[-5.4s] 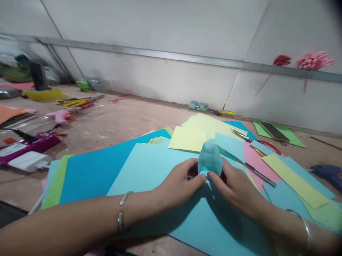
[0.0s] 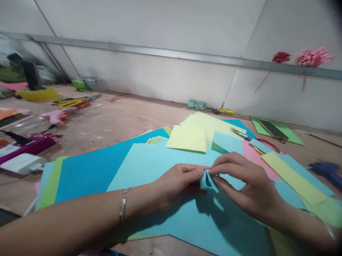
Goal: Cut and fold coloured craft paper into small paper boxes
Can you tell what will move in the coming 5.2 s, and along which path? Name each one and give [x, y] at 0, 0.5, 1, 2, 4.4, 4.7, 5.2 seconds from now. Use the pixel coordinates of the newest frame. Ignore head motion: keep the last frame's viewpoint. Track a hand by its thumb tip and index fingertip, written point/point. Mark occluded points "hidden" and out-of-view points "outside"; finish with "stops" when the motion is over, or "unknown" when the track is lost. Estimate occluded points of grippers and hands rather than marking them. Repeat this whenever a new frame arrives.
small light blue paper box: [208, 181] [209, 187] [213, 196] [210, 186] [199, 170] [195, 171] [193, 169]
left hand: [210, 170]/[215, 174] [212, 170]/[212, 182] [217, 179]/[207, 196] [215, 179]/[214, 190] [202, 156]/[206, 168] [194, 185]/[200, 175] [198, 174]/[197, 153]
right hand: [219, 174]/[210, 176] [221, 176]/[214, 182] [222, 180]/[211, 188] [215, 177]/[212, 185] [231, 201]/[218, 196] [206, 173]/[209, 179] [204, 172]/[209, 180]

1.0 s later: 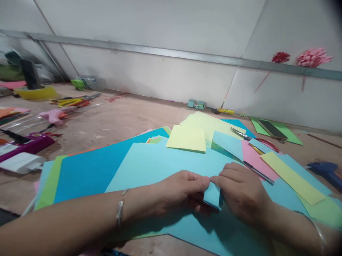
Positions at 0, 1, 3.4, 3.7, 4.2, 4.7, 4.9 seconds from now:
small light blue paper box: [213, 195] [208, 186] [200, 169] [197, 170] [197, 168] [212, 125] [212, 125]
left hand: [217, 178]/[206, 195] [215, 178]/[214, 190] [202, 156]/[206, 167] [193, 184]/[199, 174] [198, 174]/[196, 152] [194, 218]/[196, 222] [195, 215]/[194, 218]
right hand: [221, 179]/[211, 188] [215, 177]/[212, 184] [231, 200]/[217, 195] [206, 172]/[209, 179] [204, 172]/[209, 180] [209, 126]/[210, 121] [206, 128]/[206, 123]

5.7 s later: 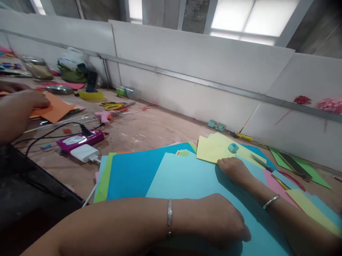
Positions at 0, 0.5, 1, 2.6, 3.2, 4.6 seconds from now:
yellow paper sheet: [214, 150] [222, 151] [244, 177] [272, 164] [234, 191] [228, 187]
yellow paper sheet: hidden hidden hidden [200, 151] [210, 161] [210, 161]
left hand: [228, 241]/[234, 241] [241, 228]/[242, 231] [229, 165]/[212, 158] [198, 137]/[189, 128] [229, 174]/[227, 169] [222, 185]/[227, 176]
right hand: [226, 164]/[223, 168] [240, 154]/[234, 152] [259, 174]/[254, 170] [286, 166]/[281, 165] [254, 208]/[248, 210] [251, 200]/[245, 198]

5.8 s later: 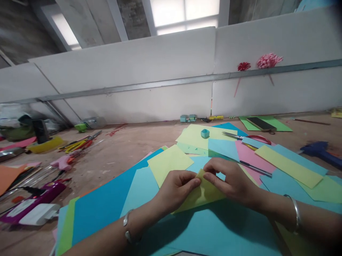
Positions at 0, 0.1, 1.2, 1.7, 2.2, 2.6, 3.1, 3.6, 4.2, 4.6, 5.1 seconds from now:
yellow paper sheet: [202, 193] [202, 194] [213, 180] [209, 178] [208, 180] [211, 183] [216, 183] [220, 183] [221, 182] [223, 182] [225, 180]
left hand: [201, 179]/[200, 188] [201, 179]/[201, 189] [197, 182]/[197, 174] [194, 176]/[197, 175] [193, 183]/[194, 176] [192, 189]/[200, 183] [192, 188]/[194, 193] [202, 181]/[202, 181] [202, 193]/[216, 190] [210, 198]/[212, 198] [216, 194]/[226, 195]
right hand: [206, 172]/[206, 177] [206, 173]/[206, 178] [213, 157]/[213, 163] [213, 161]/[214, 164] [215, 163]/[215, 167] [212, 164]/[214, 169] [210, 164]/[211, 167] stops

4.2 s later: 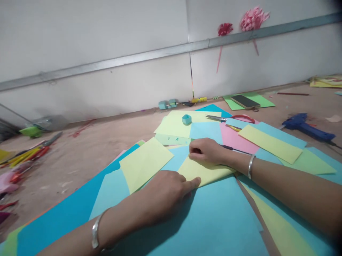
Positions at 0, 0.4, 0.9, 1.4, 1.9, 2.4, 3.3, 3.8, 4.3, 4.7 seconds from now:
yellow paper sheet: [203, 172] [205, 172] [207, 170] [214, 170] [219, 169] [217, 167] [193, 173] [190, 177] [199, 173] [201, 156]
left hand: [182, 190]/[198, 182] [190, 195]/[193, 193] [196, 190]/[207, 187] [209, 183]/[213, 185] [220, 182]/[226, 180] [227, 183]/[235, 178] [196, 204]/[195, 191] [163, 228]/[149, 217] [178, 145]/[187, 153] [181, 154]/[179, 158]
right hand: [192, 155]/[194, 157] [192, 155]/[194, 157] [192, 155]/[193, 157] [192, 155]/[193, 157] [193, 155]/[193, 157] [192, 155]/[192, 156] [191, 154]/[192, 158] [192, 154]/[193, 159] [193, 146]/[196, 150] [200, 132]/[204, 136]

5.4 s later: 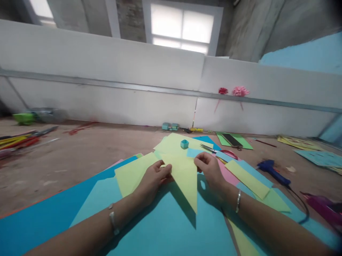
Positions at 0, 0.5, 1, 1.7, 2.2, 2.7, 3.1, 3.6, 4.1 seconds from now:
yellow paper sheet: [184, 178] [182, 185] [182, 186] [183, 184] [181, 184] [178, 185] [172, 188] stops
scissors with red and yellow handles: [215, 151] [215, 151] [219, 153] [219, 152] [229, 145] [198, 155] [193, 156] [195, 163] [195, 157]
left hand: [176, 164]/[172, 166] [179, 171]/[177, 167] [181, 172]/[178, 168] [179, 172]/[177, 168] [177, 170]/[177, 165] [177, 169]/[177, 162] [175, 167]/[174, 163] [171, 163]/[169, 162] [173, 165]/[172, 163]
right hand: [194, 160]/[196, 163] [219, 147]/[219, 144] [220, 158]/[220, 153] [219, 154]/[219, 151] [228, 166]/[219, 145] [188, 167]/[190, 157] [187, 169]/[185, 161] [191, 174]/[194, 173] [186, 168]/[188, 164]

